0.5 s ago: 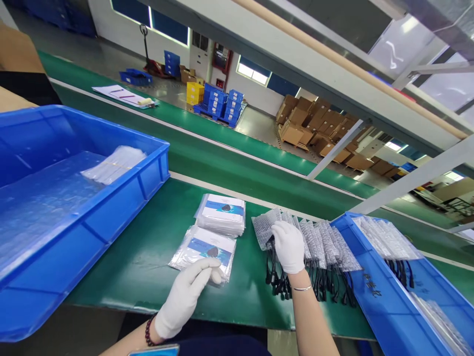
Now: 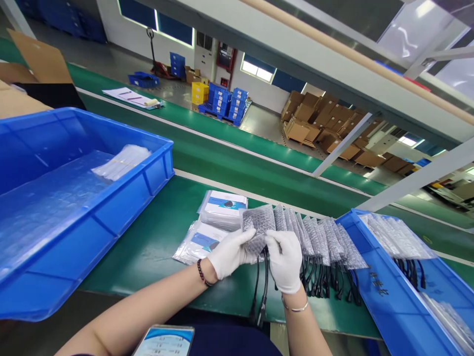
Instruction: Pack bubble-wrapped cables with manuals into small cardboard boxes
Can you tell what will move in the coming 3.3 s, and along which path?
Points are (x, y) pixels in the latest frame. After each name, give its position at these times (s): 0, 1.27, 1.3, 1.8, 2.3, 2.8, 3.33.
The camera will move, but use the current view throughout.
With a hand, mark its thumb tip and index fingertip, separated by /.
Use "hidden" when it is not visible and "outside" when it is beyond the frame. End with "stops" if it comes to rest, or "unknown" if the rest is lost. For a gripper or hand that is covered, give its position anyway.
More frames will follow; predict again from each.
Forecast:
bubble-wrapped cable: (258, 227) (264, 225) (264, 225) (264, 225) (259, 221) (241, 201) (248, 285)
left hand: (289, 228)/(293, 229) (298, 237)/(295, 233) (298, 237)/(295, 233) (299, 237)/(295, 234) (293, 227)/(295, 222) (276, 208)/(279, 200) (281, 253)/(278, 256)
right hand: (302, 236)/(299, 231) (303, 237)/(303, 238) (303, 237)/(303, 238) (302, 238)/(304, 238) (305, 242)/(313, 235) (304, 261)/(300, 250) unknown

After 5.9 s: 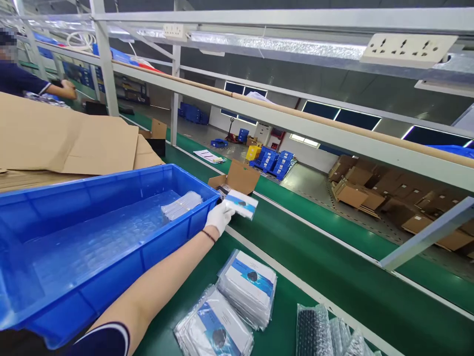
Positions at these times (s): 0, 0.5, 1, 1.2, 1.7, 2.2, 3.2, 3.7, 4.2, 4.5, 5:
bubble-wrapped cable: hidden hidden (279, 196) (264, 193) (258, 202) (273, 212) (280, 218) (290, 222) (300, 227) (315, 238) (315, 238)
bubble-wrapped cable: (313, 331) (313, 331) (313, 331) (313, 331) (313, 331) (313, 331) (313, 331) (313, 331) (313, 331) (307, 319) (311, 314)
bagged blue and white manual: (241, 204) (244, 197) (251, 199) stops
left hand: (261, 202)/(264, 202) (272, 188)/(269, 189) (278, 198)/(276, 199) (276, 209)/(274, 209) (273, 222)/(276, 216) (275, 230)/(284, 226) (293, 229)/(296, 230) (303, 243)/(307, 242) (320, 256)/(323, 250) (324, 252)/(334, 248) (328, 355)/(327, 323)

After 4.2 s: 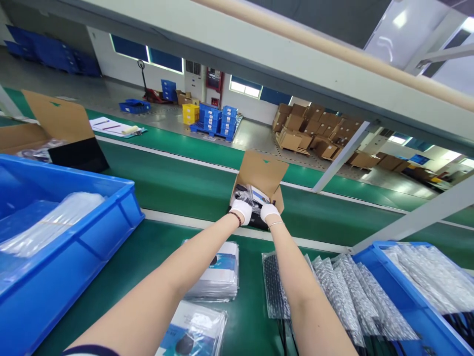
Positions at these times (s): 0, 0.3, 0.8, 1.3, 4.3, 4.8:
bubble-wrapped cable: (250, 201) (262, 214) (262, 214) (262, 214) hidden hidden
bubble-wrapped cable: (275, 285) (275, 285) (272, 297) (245, 284) (268, 286) (258, 215)
bagged blue and white manual: (190, 335) (190, 335) (190, 335) (190, 335) (50, 271) (149, 190)
left hand: (278, 218)/(280, 211) (277, 220)/(287, 211) (296, 316)/(292, 279) (287, 293)/(288, 275) (180, 212)/(190, 216) (213, 181)/(212, 183)

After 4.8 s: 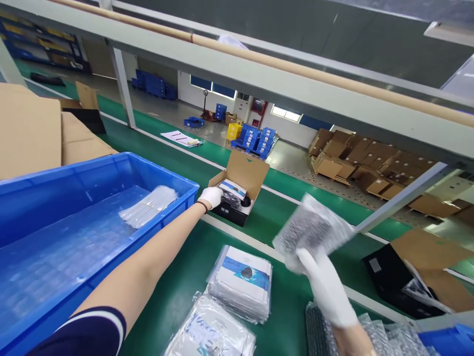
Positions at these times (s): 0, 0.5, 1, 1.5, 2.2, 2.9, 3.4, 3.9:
bubble-wrapped cable: (311, 232) (242, 203) (249, 205) (262, 209) (433, 258) stops
bubble-wrapped cable: (317, 330) (317, 330) (317, 330) (317, 330) (317, 330) (288, 289) (290, 289) outside
bagged blue and white manual: (233, 190) (254, 189) stops
left hand: (260, 190)/(259, 191) (270, 207)/(268, 205) (271, 218)/(281, 214) (284, 225)/(290, 220) (310, 293)/(316, 275) (327, 314)/(325, 304) (330, 317)/(325, 307) unknown
right hand: (328, 247)/(327, 241) (282, 212)/(281, 205) (282, 217)/(284, 214) unknown

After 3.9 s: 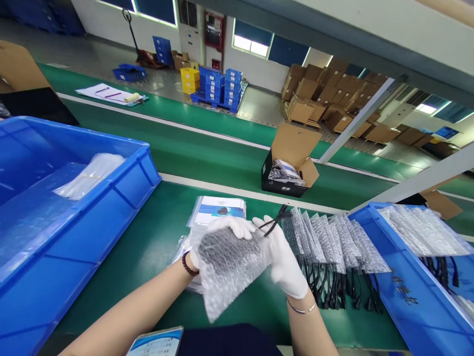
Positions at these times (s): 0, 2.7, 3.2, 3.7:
bubble-wrapped cable: (230, 265) (280, 202) (282, 202) (276, 220)
bagged blue and white manual: (185, 259) hidden hidden (179, 184)
right hand: (302, 272)/(296, 215) (299, 214)/(290, 217) (298, 214)/(289, 217) (301, 218)/(295, 218)

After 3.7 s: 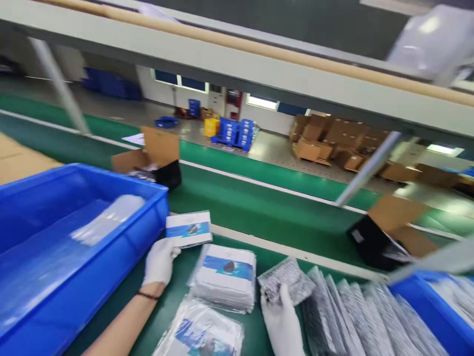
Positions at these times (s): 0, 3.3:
bubble-wrapped cable: (286, 282) (219, 197)
bagged blue and white manual: (188, 229) (215, 188)
left hand: (207, 239)/(207, 241) (242, 171)/(242, 176)
right hand: (316, 281)/(308, 279) (254, 197)/(257, 186)

